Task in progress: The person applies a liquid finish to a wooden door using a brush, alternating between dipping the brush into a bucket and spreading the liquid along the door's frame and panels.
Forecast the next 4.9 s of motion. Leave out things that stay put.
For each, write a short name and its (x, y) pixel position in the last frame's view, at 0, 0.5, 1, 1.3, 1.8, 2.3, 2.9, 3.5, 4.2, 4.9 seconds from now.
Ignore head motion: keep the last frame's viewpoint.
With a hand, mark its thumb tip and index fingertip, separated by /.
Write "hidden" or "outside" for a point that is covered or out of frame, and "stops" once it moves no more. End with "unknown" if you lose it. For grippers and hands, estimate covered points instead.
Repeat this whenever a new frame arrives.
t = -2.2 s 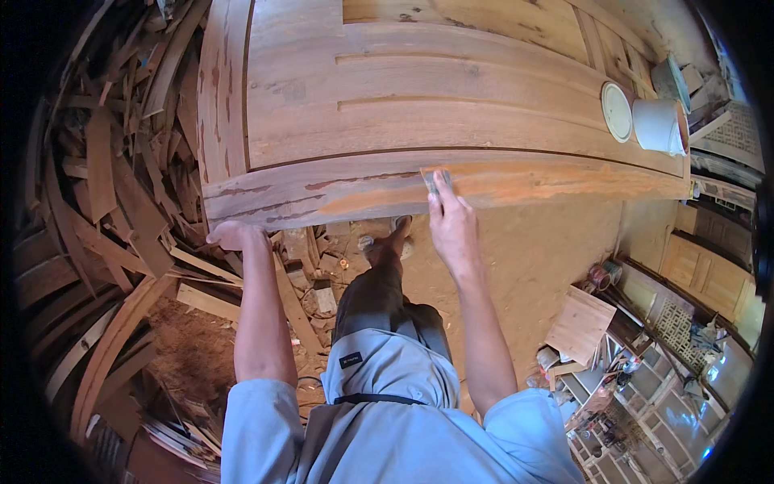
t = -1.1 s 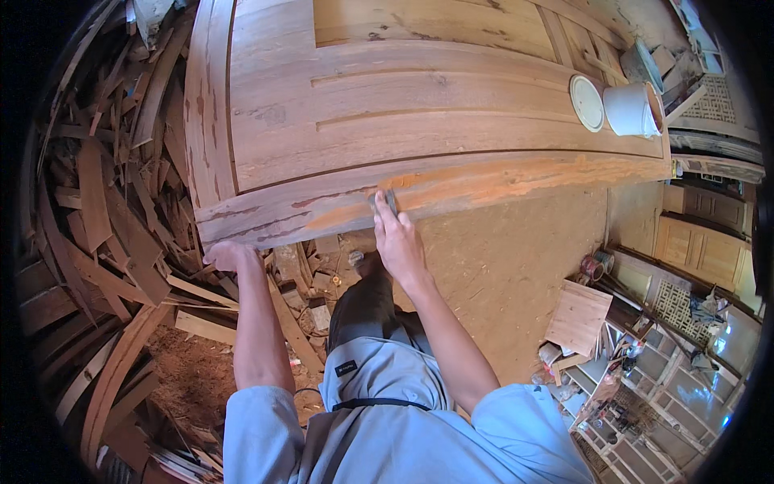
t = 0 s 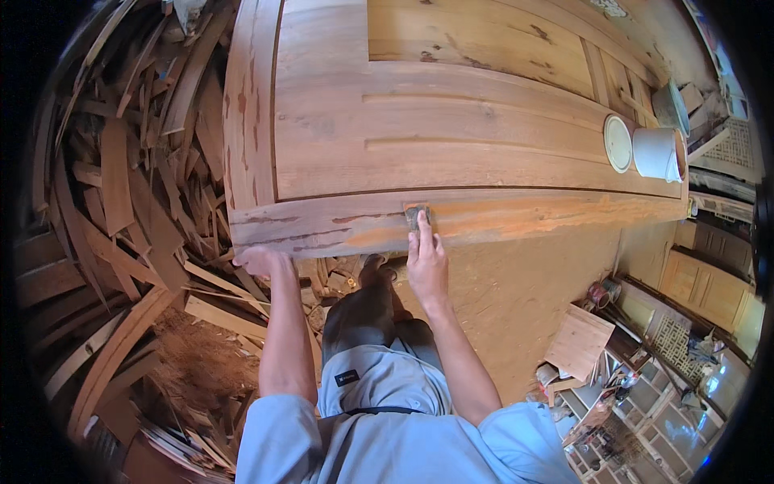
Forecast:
flat brush-like finish applicator: (420, 224) (414, 226) (402, 240) (400, 222) (425, 225) (393, 241) (377, 238) (373, 223) (377, 237) (366, 238)
right hand: (413, 237)/(424, 211) (406, 239)/(415, 216) (391, 251)/(400, 225) (400, 235)/(397, 218) (428, 235)/(427, 210) (387, 250)/(392, 224) (370, 252)/(375, 228) (372, 236)/(368, 215) (376, 249)/(376, 222) (359, 250)/(362, 223)

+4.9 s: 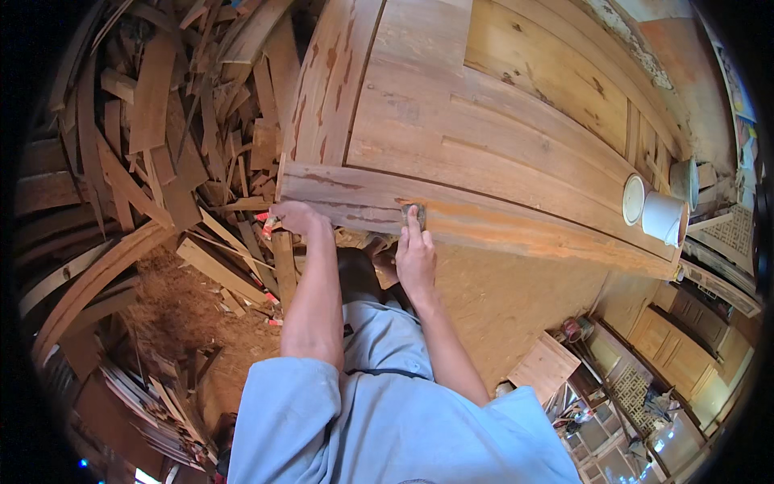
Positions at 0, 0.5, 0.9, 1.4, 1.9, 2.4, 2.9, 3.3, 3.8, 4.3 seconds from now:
flat brush-like finish applicator: (414, 223) (402, 226) (422, 211) (526, 284) (564, 316) (594, 262) (586, 278) (584, 252) (618, 268) (611, 270)
left hand: (267, 211)/(296, 211) (268, 210)/(296, 210) (267, 209)/(296, 207) (266, 202)/(293, 204) (309, 235)/(291, 242) (507, 283)/(497, 276) (405, 335)/(398, 326) (416, 347)/(412, 343) (446, 324)/(439, 322) (512, 290)/(505, 288)
right hand: (404, 231)/(413, 207) (393, 234)/(399, 209) (424, 222)/(418, 209) (524, 276)/(526, 266) (579, 308)/(571, 307) (596, 261)/(587, 265) (588, 278)/(581, 274) (588, 258)/(574, 259) (621, 271)/(616, 273) (616, 270)/(612, 269)

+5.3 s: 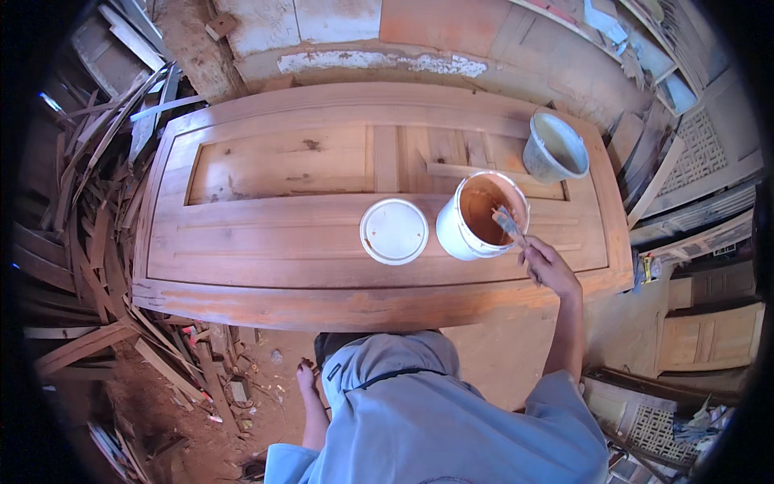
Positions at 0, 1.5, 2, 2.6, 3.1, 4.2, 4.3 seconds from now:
flat brush-like finish applicator: (515, 235) (478, 209) (514, 225) (488, 209) (497, 230) (489, 236) (485, 243)
left hand: (301, 357)/(308, 359) (296, 367)/(304, 368) (298, 360)/(305, 361) (293, 350)/(299, 351) (305, 361)/(312, 363) (300, 370)/(305, 372) (299, 372)/(304, 374)
right hand: (527, 249)/(519, 237) (478, 223)/(481, 224) (520, 224)/(516, 230) (494, 212)/(493, 209) (502, 231)/(506, 238) (486, 249)/(491, 228) (482, 253)/(490, 230)

